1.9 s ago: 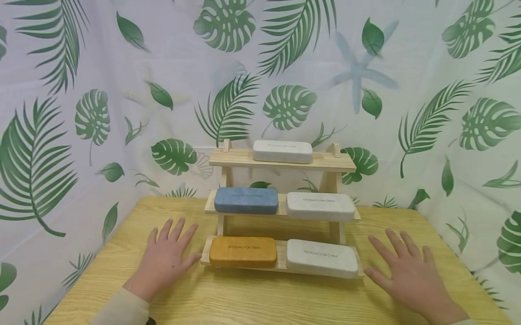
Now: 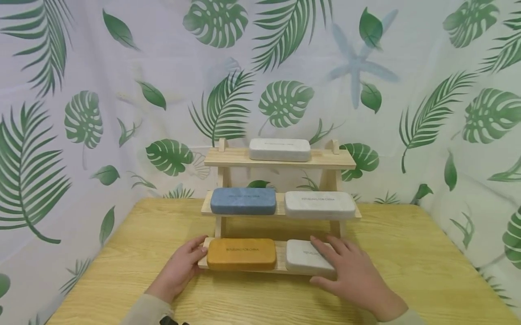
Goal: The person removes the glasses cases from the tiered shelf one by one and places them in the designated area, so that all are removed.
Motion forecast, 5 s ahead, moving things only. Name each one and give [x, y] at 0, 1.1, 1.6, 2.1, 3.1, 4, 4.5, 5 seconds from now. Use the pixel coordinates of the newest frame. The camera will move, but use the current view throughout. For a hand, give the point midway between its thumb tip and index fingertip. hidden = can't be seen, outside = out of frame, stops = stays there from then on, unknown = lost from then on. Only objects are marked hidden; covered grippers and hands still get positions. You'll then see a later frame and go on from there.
white glasses case: [321, 257] [321, 258] [330, 268] [364, 256] [391, 235] [383, 224] stops
right hand: [314, 250] [315, 254] [326, 260] [358, 250] [384, 230] [375, 217] stops

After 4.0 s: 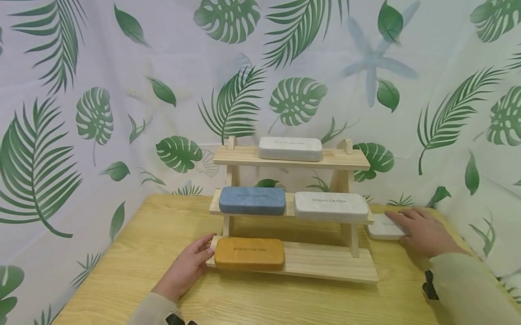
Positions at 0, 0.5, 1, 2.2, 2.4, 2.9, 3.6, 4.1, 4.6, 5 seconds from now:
right hand: [389, 220] [387, 223] [387, 222] [391, 211] [388, 212] [375, 218] [329, 240] [289, 249] [266, 251] [257, 247]

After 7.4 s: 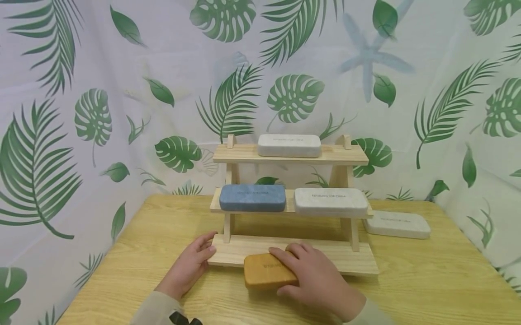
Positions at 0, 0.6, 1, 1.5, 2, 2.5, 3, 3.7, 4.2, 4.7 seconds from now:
orange glasses case: [278, 270] [307, 270] [329, 265] [362, 254] [399, 243] [401, 241] [398, 239] [390, 233] [401, 235] [401, 235]
right hand: [280, 262] [307, 264] [327, 257] [359, 248] [394, 239] [395, 235] [392, 232] [388, 229] [388, 222] [383, 209]

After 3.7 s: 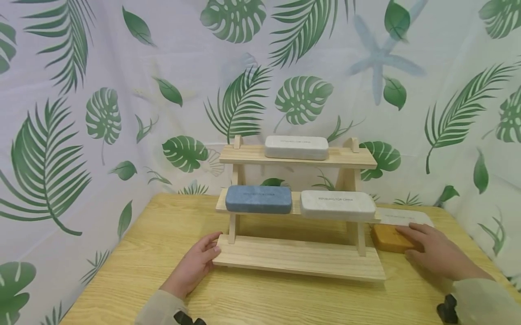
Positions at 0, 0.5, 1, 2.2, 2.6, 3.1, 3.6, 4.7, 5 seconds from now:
orange glasses case: [404, 239] [423, 246] stops
white glasses case: [338, 205] [338, 205] [338, 205] [338, 205] [338, 205] [338, 205] [338, 205] [346, 215] [354, 222]
right hand: [395, 233] [396, 227] [391, 213] [345, 206] [334, 204] [331, 203] [327, 202] [334, 210] [341, 214]

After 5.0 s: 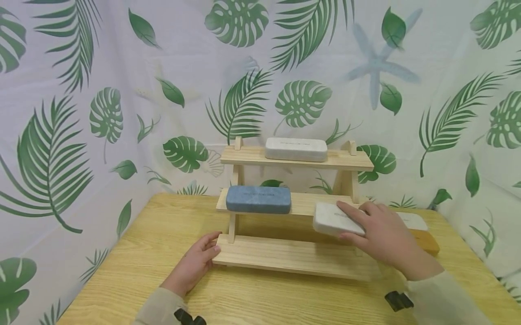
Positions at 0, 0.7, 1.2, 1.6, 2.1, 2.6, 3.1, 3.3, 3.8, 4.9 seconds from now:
white glasses case: [351, 222] [365, 237] [369, 244] [376, 249] [385, 255] [391, 258] [404, 262] [407, 260] [411, 265] [405, 253]
right hand: [338, 215] [353, 227] [357, 233] [363, 237] [372, 243] [378, 246] [390, 250] [394, 249] [397, 256] [389, 246]

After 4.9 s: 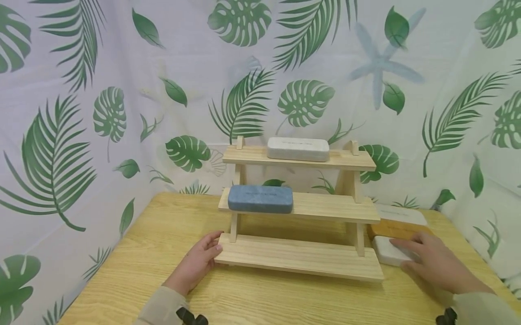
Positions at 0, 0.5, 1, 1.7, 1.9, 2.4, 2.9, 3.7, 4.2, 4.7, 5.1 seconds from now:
white glasses case: [408, 253] [406, 251] [421, 251] stops
right hand: [392, 246] [390, 244] [388, 233] [372, 218] [367, 218] [353, 216] [340, 214] [319, 214] [303, 215] [290, 209] [280, 201]

